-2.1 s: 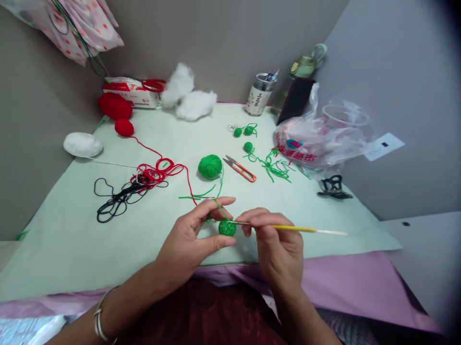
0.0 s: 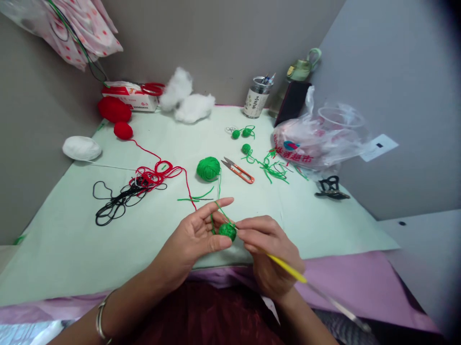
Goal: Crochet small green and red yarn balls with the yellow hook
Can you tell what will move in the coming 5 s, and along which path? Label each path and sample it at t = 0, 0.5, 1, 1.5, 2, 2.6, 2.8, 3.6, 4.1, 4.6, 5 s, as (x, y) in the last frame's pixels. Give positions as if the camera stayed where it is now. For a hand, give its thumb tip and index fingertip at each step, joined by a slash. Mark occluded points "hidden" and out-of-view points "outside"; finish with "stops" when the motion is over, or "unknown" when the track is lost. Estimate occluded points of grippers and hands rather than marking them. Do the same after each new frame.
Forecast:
yellow crochet hook: (287, 267) (295, 253) (300, 228) (305, 240) (294, 236) (294, 235) (292, 237) (277, 259) (280, 230) (281, 241) (280, 238)
left hand: (237, 238)/(232, 200) (226, 222)/(234, 205) (224, 225)/(233, 211) (222, 217)/(233, 216) (225, 218)/(233, 221) (223, 218)/(232, 222) (226, 219)/(233, 224) (234, 223)/(237, 201) (223, 213)/(237, 203) (235, 233)/(230, 199) (237, 235)/(229, 201)
right hand: (243, 243)/(237, 233) (258, 237)/(247, 231) (276, 224)/(265, 226) (267, 225)/(257, 224) (257, 226)/(249, 224) (258, 224)/(250, 222) (255, 226)/(247, 225) (242, 231)/(234, 222) (250, 221)/(239, 220) (246, 227)/(236, 225) (249, 228)/(240, 226)

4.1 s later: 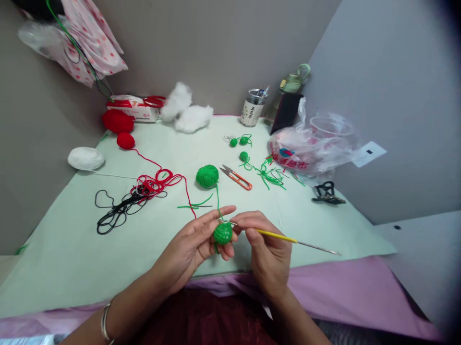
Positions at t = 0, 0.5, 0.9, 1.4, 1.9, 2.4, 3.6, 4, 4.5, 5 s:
yellow crochet hook: (276, 236) (277, 246) (275, 243) (277, 238) (272, 226) (273, 233) (276, 227) (252, 266) (275, 243) (244, 267)
left hand: (221, 219)/(235, 209) (234, 239)/(228, 206) (235, 240)/(227, 208) (230, 236)/(228, 204) (229, 232)/(231, 206) (234, 238)/(231, 206) (228, 220)/(230, 204) (235, 223)/(230, 198) (233, 221)/(233, 202) (233, 218)/(230, 197)
right hand: (248, 227)/(237, 226) (244, 233)/(234, 231) (246, 234)/(237, 231) (249, 230)/(241, 228) (248, 222)/(238, 222) (245, 225)/(236, 224) (250, 220)/(240, 221) (236, 232)/(225, 228) (246, 226)/(236, 221) (237, 230)/(223, 224)

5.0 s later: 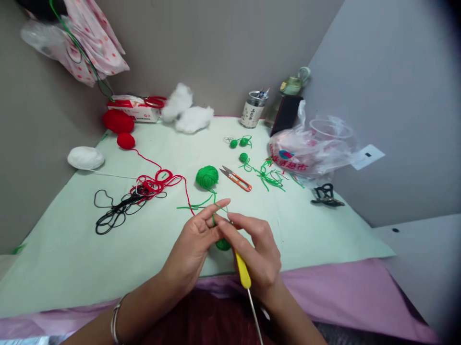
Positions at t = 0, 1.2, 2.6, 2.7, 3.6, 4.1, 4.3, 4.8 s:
yellow crochet hook: (243, 269) (285, 218) (305, 282) (372, 250) (335, 264) (186, 164) (177, 140) (177, 150)
green crocheted ball with long tail: (223, 242) (223, 247) (247, 259) (235, 253) (270, 261) (169, 150) (176, 119) (187, 132)
orange thread snips: (236, 179) (236, 179) (236, 179) (236, 179) (236, 179) (232, 173) (236, 171) (213, 150)
left hand: (233, 219)/(230, 199) (237, 221)/(231, 192) (275, 221)/(260, 191) (276, 222)/(265, 194) (278, 218)/(267, 199) (175, 108)/(172, 107) (171, 81)/(169, 81) (183, 105)/(180, 101)
right hand: (237, 232)/(223, 225) (257, 216)/(246, 219) (278, 233)/(270, 226) (304, 229)/(293, 227) (289, 237)/(282, 235) (236, 178)/(235, 179) (246, 173)/(239, 174) (209, 148)/(212, 154)

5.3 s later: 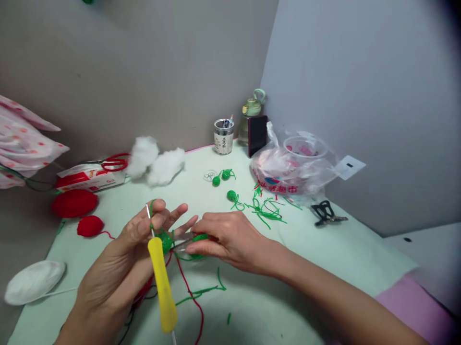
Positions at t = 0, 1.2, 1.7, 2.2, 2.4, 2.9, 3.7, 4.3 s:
yellow crochet hook: (163, 285) (245, 181) (224, 219) (230, 212) (233, 205) (239, 202) (286, 198) (206, 242)
green crocheted ball with long tail: (164, 241) hidden hidden (200, 254) (207, 247) (207, 237) (240, 220) hidden
orange thread snips: (189, 241) (207, 278) stops
left hand: (157, 212)/(153, 207) (201, 220)/(197, 214) (201, 224)/(208, 224) (206, 226)/(207, 240) (202, 219)/(214, 236) (204, 225)/(214, 215) (196, 221)/(202, 220) (149, 246)/(158, 238)
right hand: (183, 255)/(182, 238) (244, 182)/(243, 191) (206, 227)/(210, 243) (215, 215)/(217, 233) (221, 203)/(221, 223) (226, 200)/(225, 214) (264, 199)/(260, 219) (203, 249)/(190, 228)

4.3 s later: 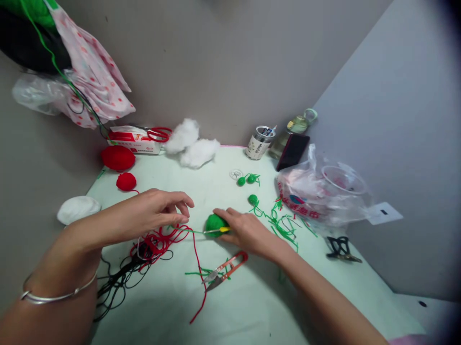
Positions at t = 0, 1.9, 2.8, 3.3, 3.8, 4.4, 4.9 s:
yellow crochet hook: (224, 230) (277, 207) (242, 251) (216, 279) (307, 252) (254, 189) (248, 180)
green crocheted ball with long tail: hidden (284, 258) (284, 258) (284, 258) (286, 257) (236, 192) (223, 159)
green yarn ball: (215, 225) (222, 151) stops
orange thread snips: (226, 269) (226, 269) (222, 249) (204, 269) (301, 243) (251, 182) (245, 173)
loose red yarn: (161, 241) (186, 239) (207, 208) hidden hidden (202, 190) (202, 187)
tangled black yarn: (124, 276) (141, 256) hidden hidden hidden hidden hidden
left hand: (191, 215)/(194, 211) (139, 275)/(136, 267) (209, 208)/(202, 219) unknown
right hand: (220, 235)/(213, 213) (258, 211)/(255, 210) (237, 252)/(235, 244) (230, 271)/(224, 270) (288, 253)/(292, 250) (242, 198)/(247, 193) (246, 188)/(244, 185)

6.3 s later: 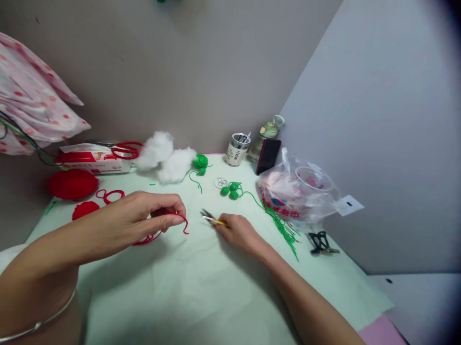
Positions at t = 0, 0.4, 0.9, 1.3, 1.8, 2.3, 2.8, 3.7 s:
yellow crochet hook: (220, 223) (284, 215) (234, 226) (260, 209) (241, 226) (255, 223) (252, 223) (264, 224)
orange thread snips: (212, 218) (274, 214) stops
loose red yarn: (180, 217) (191, 221) (215, 215) (230, 229) (215, 220) (235, 227) (229, 223) (227, 227)
left hand: (187, 217)/(179, 230) (198, 217)/(188, 231) (214, 207)/(210, 220) (215, 233)/(208, 245) (208, 210)/(215, 202) (232, 232)/(232, 227) (230, 228)/(227, 233) (232, 225)/(229, 231)
right hand: (220, 227)/(220, 231) (278, 218)/(275, 220) (218, 230)/(215, 232) (248, 210)/(244, 211) (227, 233)/(226, 239) (239, 225)/(236, 230) (231, 223)/(231, 228) (256, 211)/(239, 223)

